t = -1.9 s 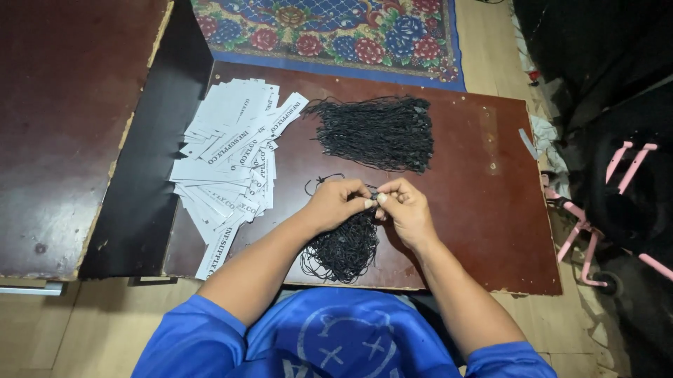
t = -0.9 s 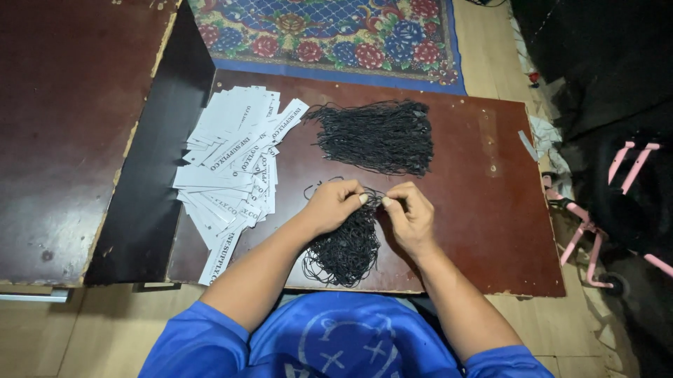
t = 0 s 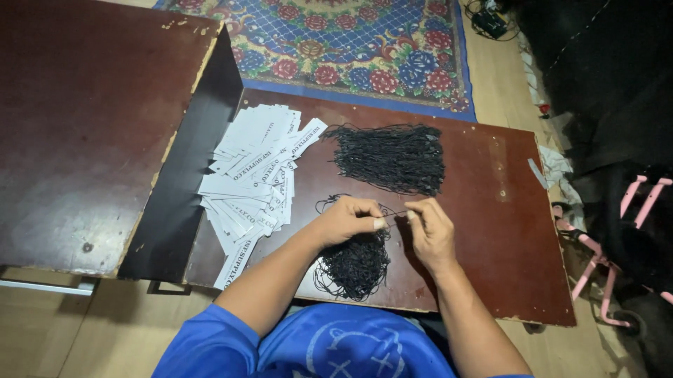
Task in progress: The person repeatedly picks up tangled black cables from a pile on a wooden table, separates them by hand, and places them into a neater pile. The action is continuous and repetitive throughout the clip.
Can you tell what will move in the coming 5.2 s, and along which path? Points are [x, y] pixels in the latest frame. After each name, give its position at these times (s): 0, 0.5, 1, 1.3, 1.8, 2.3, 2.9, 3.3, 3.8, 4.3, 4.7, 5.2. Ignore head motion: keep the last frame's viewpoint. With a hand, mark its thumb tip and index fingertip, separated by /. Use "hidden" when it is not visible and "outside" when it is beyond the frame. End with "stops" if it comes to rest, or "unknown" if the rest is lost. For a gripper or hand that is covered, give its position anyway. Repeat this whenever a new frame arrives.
tangled bunch of black cords: [354, 259] [352, 254] [350, 255] [354, 252] [356, 255] [365, 256] [365, 249] [365, 256] stops
thin black cord: [395, 214] [407, 199] [422, 198] [470, 192] [440, 202] [424, 206] [401, 186] hidden hidden hidden hidden hidden
thin black cord: hidden hidden hidden hidden hidden hidden hidden [392, 217] [384, 217] [387, 195] stops
left hand: [383, 224]/[384, 226] [363, 204]/[362, 209] [362, 219]/[365, 215] [364, 201]/[366, 201] [398, 255]/[396, 205] [376, 210]/[361, 185] [364, 187]/[367, 190] [379, 218]/[375, 220] [378, 216]/[375, 220] [345, 186]/[339, 185] [331, 180]/[335, 175] [345, 195]/[345, 192]
right hand: [411, 209]/[406, 206] [466, 201]/[462, 198] [485, 179]/[480, 178] [500, 170]/[497, 170] [454, 187]/[448, 186] [435, 197]/[429, 196] [454, 177]/[450, 175] [408, 220]/[404, 220] [391, 225]/[392, 227] [432, 206]/[431, 202] [450, 205]/[446, 198] [438, 214]/[432, 211]

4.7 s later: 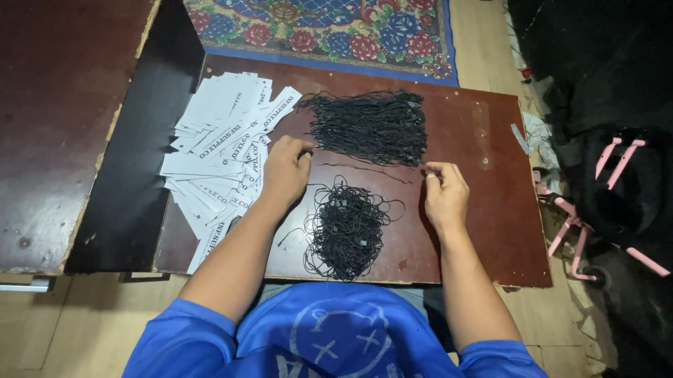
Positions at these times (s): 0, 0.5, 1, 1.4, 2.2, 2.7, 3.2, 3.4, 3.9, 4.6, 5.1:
thin black cord: hidden hidden hidden hidden [368, 196] [373, 196] [368, 168] [367, 170] [370, 171] [371, 168] [373, 164]
left hand: [307, 154]/[311, 149] [322, 170]/[322, 167] [324, 168]/[322, 152] [343, 206]/[341, 200] [364, 195]/[358, 197] [369, 212]/[365, 211] [317, 160]/[312, 162] [320, 165]/[312, 165] [315, 168]/[316, 167] [331, 175]/[328, 159] [331, 176]/[328, 178]
right hand: [432, 175]/[427, 168] [420, 185]/[413, 182] [414, 184]/[414, 171] [418, 180]/[420, 167] [370, 206]/[372, 191] [381, 199]/[383, 196] [419, 173]/[420, 174] [417, 179]/[418, 177] [433, 182]/[424, 180] [424, 183]/[416, 181] [419, 183]/[417, 171]

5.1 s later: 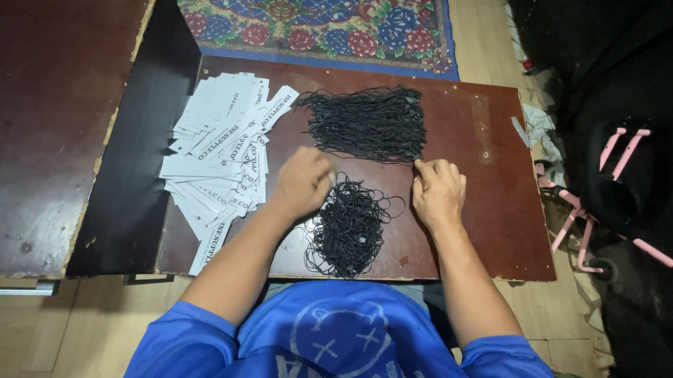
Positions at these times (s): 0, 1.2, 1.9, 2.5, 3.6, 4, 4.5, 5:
thin black cord: hidden [359, 195] [369, 193] [389, 182] [369, 164] stops
left hand: [331, 174]/[328, 176] [353, 193]/[356, 187] [356, 186]/[358, 168] [348, 199]/[343, 199] [315, 164]/[318, 162] [328, 174]/[330, 157] [328, 171]/[324, 155] [364, 216]/[354, 202]
right hand: [419, 179]/[417, 167] [360, 204]/[360, 199] [377, 193]/[379, 193] [440, 165]/[437, 168] [429, 173]/[422, 169] [424, 179]/[415, 176] [422, 179]/[414, 174] [376, 210]/[374, 204]

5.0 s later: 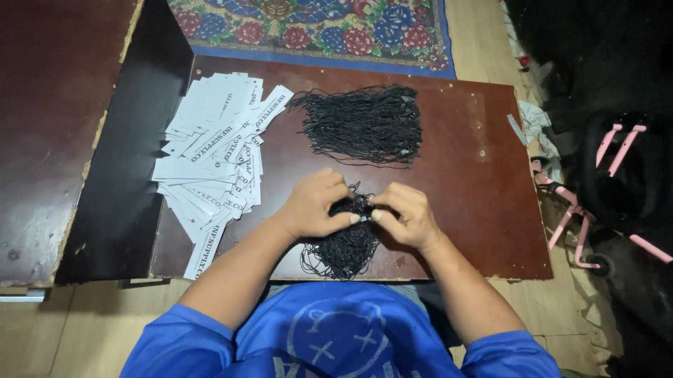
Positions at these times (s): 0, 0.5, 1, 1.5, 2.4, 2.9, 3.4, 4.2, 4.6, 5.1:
thin black cord: [365, 215] [369, 201] [376, 200] [368, 166] [367, 173] [364, 159] [365, 161] hidden hidden hidden
left hand: [360, 217]/[349, 202] [364, 215]/[360, 191] [374, 222]/[370, 219] [321, 163]/[317, 166] [319, 172]/[319, 170] [315, 170]/[313, 158] [337, 181]/[342, 173] [348, 188]/[351, 174] [350, 221]/[342, 215] [329, 178]/[337, 178]
right hand: [372, 211]/[369, 205] [373, 200]/[373, 200] [381, 194]/[383, 192] [423, 167]/[425, 172] [420, 181]/[414, 183] [419, 179]/[412, 174] [396, 188]/[387, 186] [403, 181]/[399, 175] [394, 184]/[388, 181] [391, 186]/[386, 183]

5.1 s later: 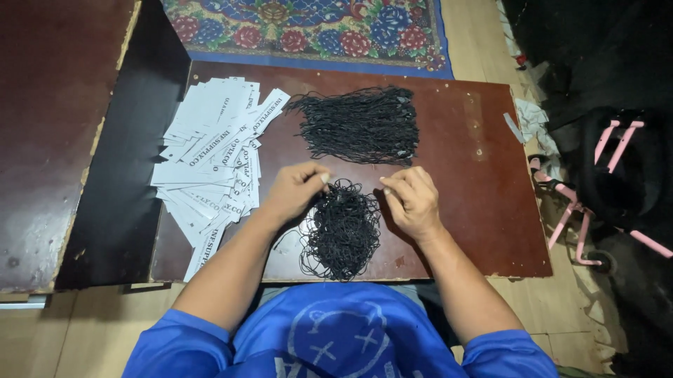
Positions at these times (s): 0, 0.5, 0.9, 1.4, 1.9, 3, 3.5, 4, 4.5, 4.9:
thin black cord: hidden [361, 201] [384, 183] [364, 169] [362, 170] [361, 171] [360, 170] [362, 172] [365, 167] [361, 166]
left hand: [326, 179]/[333, 179] [360, 204]/[370, 174] [355, 199]/[350, 203] [321, 170]/[312, 169] [319, 172]/[314, 169] [319, 175]/[314, 174] [309, 173]/[305, 172] [313, 173]/[305, 171] [326, 174]/[317, 173] [316, 164]/[317, 163]
right hand: [387, 186]/[382, 183] [357, 206]/[359, 200] [422, 169]/[420, 173] [411, 171]/[411, 170] [408, 175]/[408, 172] [415, 179]/[408, 178] [417, 179]/[411, 177] [410, 180]/[411, 175] [411, 178]/[415, 177] [405, 175]/[403, 177]

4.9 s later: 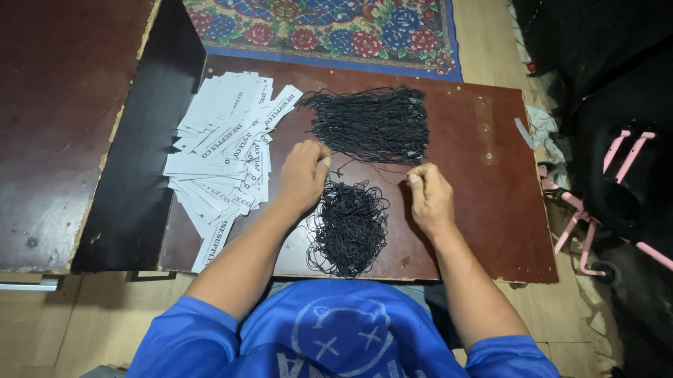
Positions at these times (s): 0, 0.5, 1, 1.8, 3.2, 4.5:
thin black cord: [372, 165] [370, 176] [335, 175] [312, 173] [284, 182] [284, 182]
left hand: [327, 161]/[327, 160] [335, 155]/[335, 158] [299, 140]/[298, 129] [272, 137]/[273, 128] [351, 205]/[346, 203] [365, 190]/[368, 168]
right hand: [415, 175]/[412, 177] [415, 172]/[415, 169] [393, 182]/[389, 177] [378, 198]/[381, 198] [390, 186]/[384, 181] [397, 183]/[396, 182]

